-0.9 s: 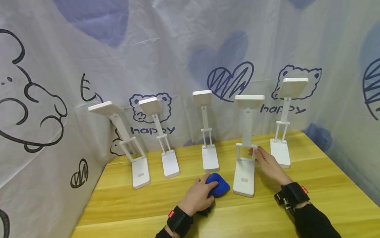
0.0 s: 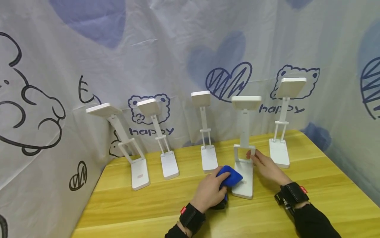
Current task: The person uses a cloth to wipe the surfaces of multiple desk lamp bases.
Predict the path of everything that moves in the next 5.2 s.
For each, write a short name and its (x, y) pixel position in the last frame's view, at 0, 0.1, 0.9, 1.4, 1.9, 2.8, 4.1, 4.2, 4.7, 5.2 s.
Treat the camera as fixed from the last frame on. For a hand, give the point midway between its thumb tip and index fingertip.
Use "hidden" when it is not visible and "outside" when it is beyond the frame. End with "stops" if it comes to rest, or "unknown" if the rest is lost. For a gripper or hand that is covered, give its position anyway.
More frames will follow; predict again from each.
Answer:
blue cleaning cloth: (228, 178) (231, 176) (244, 169) (244, 174) (244, 184) (243, 168) (230, 185) (230, 183) (239, 170) (244, 170)
left hand: (225, 175) (227, 174) (239, 168) (240, 175) (239, 185) (240, 168) (224, 183) (224, 180) (234, 170) (240, 170)

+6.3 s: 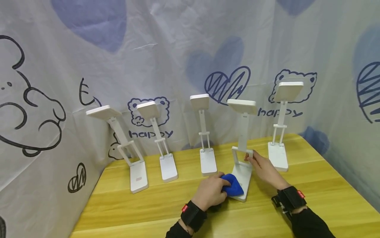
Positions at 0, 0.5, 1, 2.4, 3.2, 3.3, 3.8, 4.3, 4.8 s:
blue cleaning cloth: (231, 186) (239, 173) (244, 171) (231, 190) (239, 170) (240, 170) (244, 174) (238, 187) (227, 190)
left hand: (225, 185) (233, 174) (239, 172) (226, 190) (235, 170) (236, 169) (240, 177) (234, 188) (223, 189)

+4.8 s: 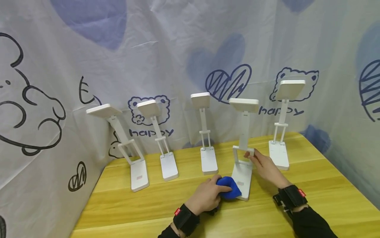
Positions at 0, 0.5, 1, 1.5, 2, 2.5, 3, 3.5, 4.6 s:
blue cleaning cloth: (227, 188) (213, 189) (207, 187) stops
white folding desk lamp with wide arm: (243, 148) (243, 148) (243, 148) (243, 148) (243, 148) (243, 148) (243, 148) (243, 145) (246, 130)
left hand: (223, 188) (209, 188) (205, 186) unknown
right hand: (244, 154) (243, 153) (246, 166) (240, 169) (231, 176) (225, 184) (227, 188) (229, 186) (235, 168)

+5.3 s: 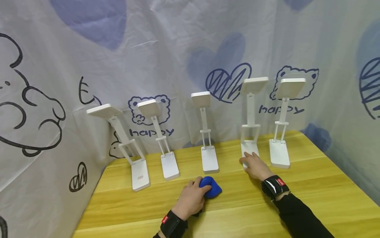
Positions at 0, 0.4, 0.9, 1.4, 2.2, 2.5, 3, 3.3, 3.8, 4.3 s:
blue cleaning cloth: (209, 188) (203, 189) (199, 189) (196, 188) stops
white folding desk lamp with slim arm: (205, 132) (205, 132) (205, 132) (205, 132) (205, 132) (205, 131) (206, 133) (211, 136) (218, 142) (221, 146)
left hand: (206, 187) (200, 189) (196, 188) (194, 188) stops
right hand: (238, 162) (237, 163) (221, 165) (206, 167) (201, 163) (201, 162) (203, 165) (207, 169) (213, 176) (215, 181)

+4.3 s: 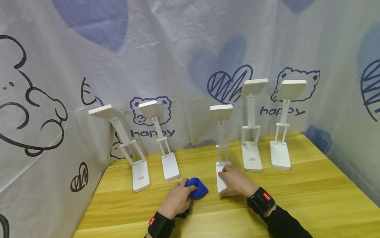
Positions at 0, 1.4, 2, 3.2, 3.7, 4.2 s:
blue cleaning cloth: (196, 189) (207, 184) (217, 181) (226, 175) (224, 183) (218, 182)
left hand: (193, 189) (205, 182) (216, 179) (224, 175) (222, 182) (215, 181)
right hand: (216, 182) (223, 150) stops

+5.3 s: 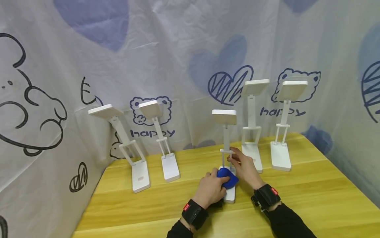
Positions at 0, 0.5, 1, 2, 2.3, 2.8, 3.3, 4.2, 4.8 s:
blue cleaning cloth: (226, 178) (219, 189) (214, 178) (227, 177) (226, 182) (218, 190) (214, 177) (227, 177) (223, 190)
left hand: (225, 178) (214, 188) (210, 177) (224, 178) (223, 182) (213, 189) (211, 176) (224, 178) (217, 189)

